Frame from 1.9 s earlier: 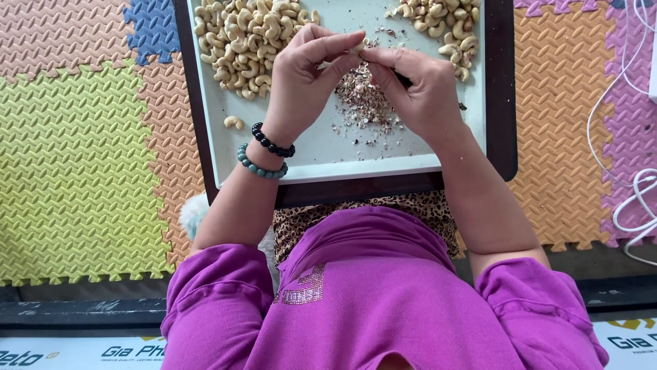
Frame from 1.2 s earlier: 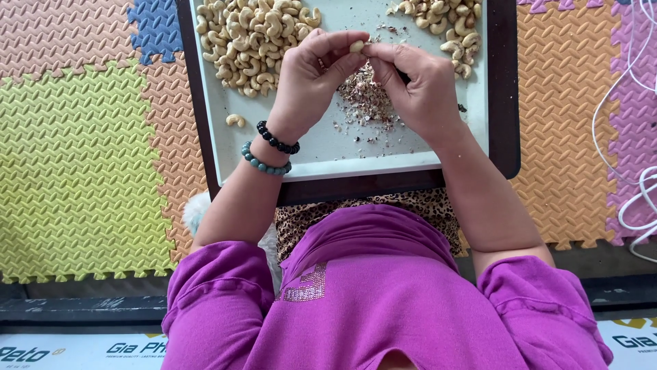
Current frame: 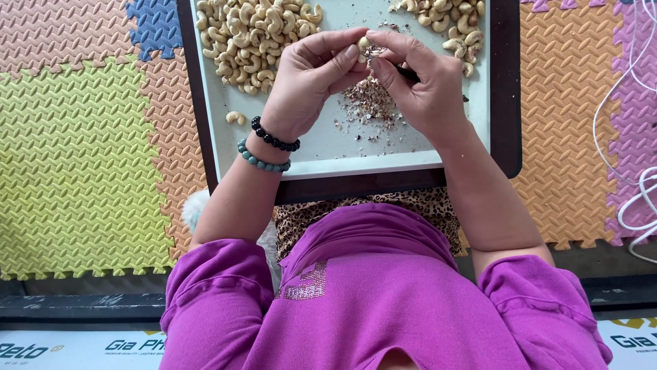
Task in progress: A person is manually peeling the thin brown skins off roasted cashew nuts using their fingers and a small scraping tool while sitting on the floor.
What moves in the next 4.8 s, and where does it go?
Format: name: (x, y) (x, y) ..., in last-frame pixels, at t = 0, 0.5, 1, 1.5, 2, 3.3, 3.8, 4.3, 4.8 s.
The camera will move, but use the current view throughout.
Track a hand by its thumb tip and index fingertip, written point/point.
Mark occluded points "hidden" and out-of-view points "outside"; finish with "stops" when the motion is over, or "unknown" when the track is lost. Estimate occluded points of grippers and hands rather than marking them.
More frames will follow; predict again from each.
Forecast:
small black-handled scraping knife: (413, 75) (420, 73) (419, 80) (422, 72) (418, 77) (414, 77) (414, 79) (443, 59) (472, 35)
cashew nut: (363, 44) (368, 54) (365, 50) (367, 51) (369, 53) (363, 48) (364, 50) (368, 51) (336, 21)
left hand: (350, 55)/(360, 32) (351, 58)/(367, 41) (352, 57)/(366, 34) (353, 56)/(367, 39) (356, 59)/(369, 41) (354, 52)/(365, 34) (356, 55)/(363, 37) (351, 57)/(360, 50) (320, 30)/(327, 35)
right hand: (369, 65)/(372, 36) (377, 52)/(372, 39) (376, 72)/(378, 40) (379, 55)/(373, 42) (375, 68)/(379, 41) (371, 67)/(374, 42) (374, 71)/(376, 48) (411, 36)/outside (442, 15)/(444, 13)

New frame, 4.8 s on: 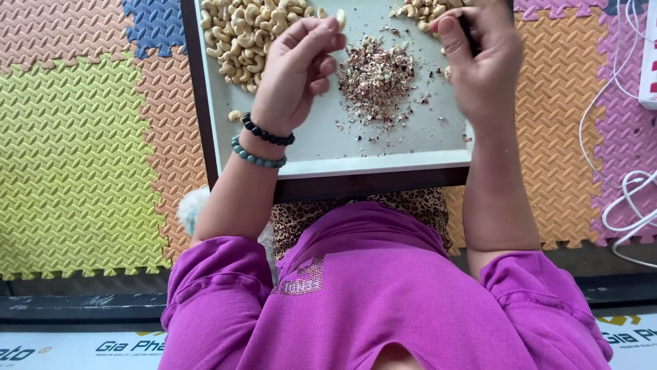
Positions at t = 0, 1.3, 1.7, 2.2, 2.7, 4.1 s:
small black-handled scraping knife: (470, 37) (511, 70) (426, 55) (418, 70) stops
cashew nut: hidden (454, 50) (376, 50) (364, 37) (365, 43) (366, 45)
left hand: (324, 27)/(330, 33) (322, 25)/outside (377, 66)/(383, 29) (364, 52)/(363, 24) (368, 57)/(368, 31) (361, 48)/(368, 21)
right hand: (442, 17)/(443, 15) (455, 52)/(458, 15) (385, 46)/(397, 36) (381, 52)/(380, 26) (380, 49)/(379, 35) (380, 56)/(378, 35)

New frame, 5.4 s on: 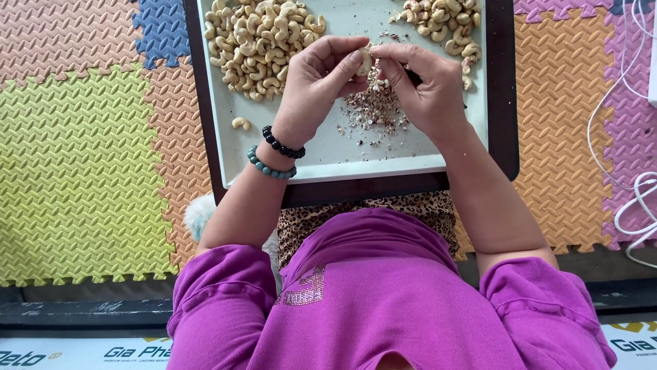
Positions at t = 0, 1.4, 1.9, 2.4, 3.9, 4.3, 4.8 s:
left hand: (358, 60)/(366, 42) (345, 52)/(350, 38) (348, 53)/(355, 40) (348, 56)/(355, 45) (365, 70)/(361, 27) (365, 75)/(364, 41) (358, 73)/(362, 35)

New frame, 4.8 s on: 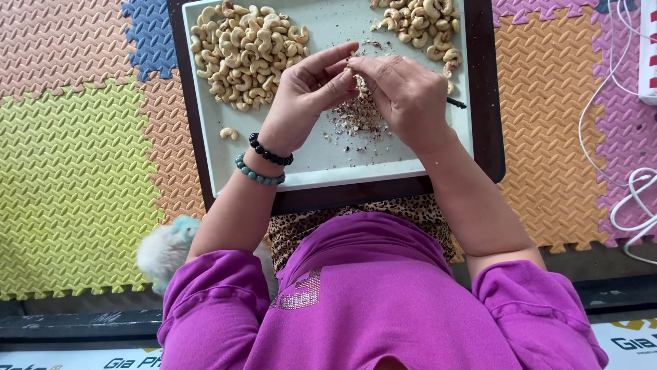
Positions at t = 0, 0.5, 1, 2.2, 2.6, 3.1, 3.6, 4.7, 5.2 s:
small black-handled scraping knife: (409, 85) (400, 87) (410, 85) (399, 90) stops
left hand: (347, 81)/(350, 44) (349, 76)/(348, 39) (351, 78)/(351, 43) (352, 77)/(343, 41) (346, 73)/(343, 40) (343, 73)/(345, 39) (351, 76)/(346, 37) (340, 64)/(341, 42) (340, 65)/(345, 50)

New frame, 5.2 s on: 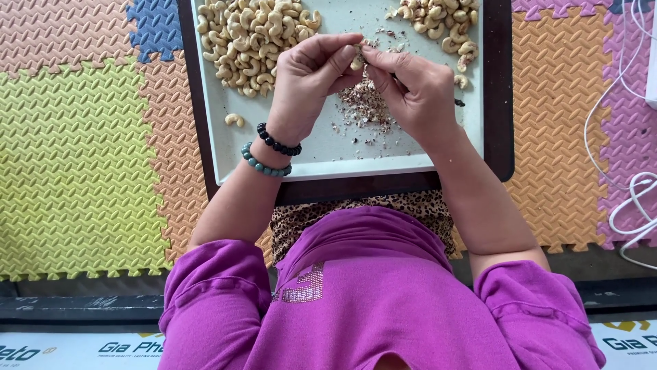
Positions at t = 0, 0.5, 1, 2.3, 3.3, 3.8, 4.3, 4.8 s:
left hand: (349, 54)/(355, 39) (350, 52)/(353, 34) (350, 55)/(358, 40) (350, 57)/(359, 43) (353, 61)/(358, 37) (358, 65)/(362, 44) stops

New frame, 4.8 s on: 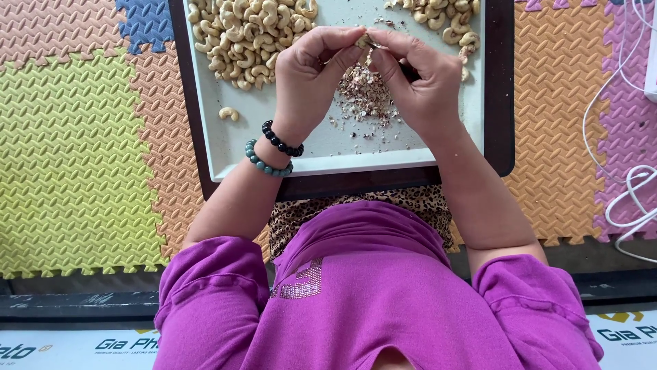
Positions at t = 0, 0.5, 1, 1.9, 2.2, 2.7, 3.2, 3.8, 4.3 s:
left hand: (359, 53)/(360, 35) (357, 54)/(356, 34) (358, 53)/(357, 36) (363, 55)/(363, 37) (360, 51)/(361, 35) (361, 52)/(361, 36) (357, 52)/(361, 37) (344, 45)/(350, 35) (344, 47)/(348, 45)
right hand: (370, 57)/(373, 34) (370, 55)/(372, 31) (376, 51)/(377, 30) (374, 52)/(373, 32) (373, 52)/(372, 33) (376, 53)/(371, 32) (371, 58)/(369, 37) (386, 46)/(391, 8) (373, 58)/(374, 34)

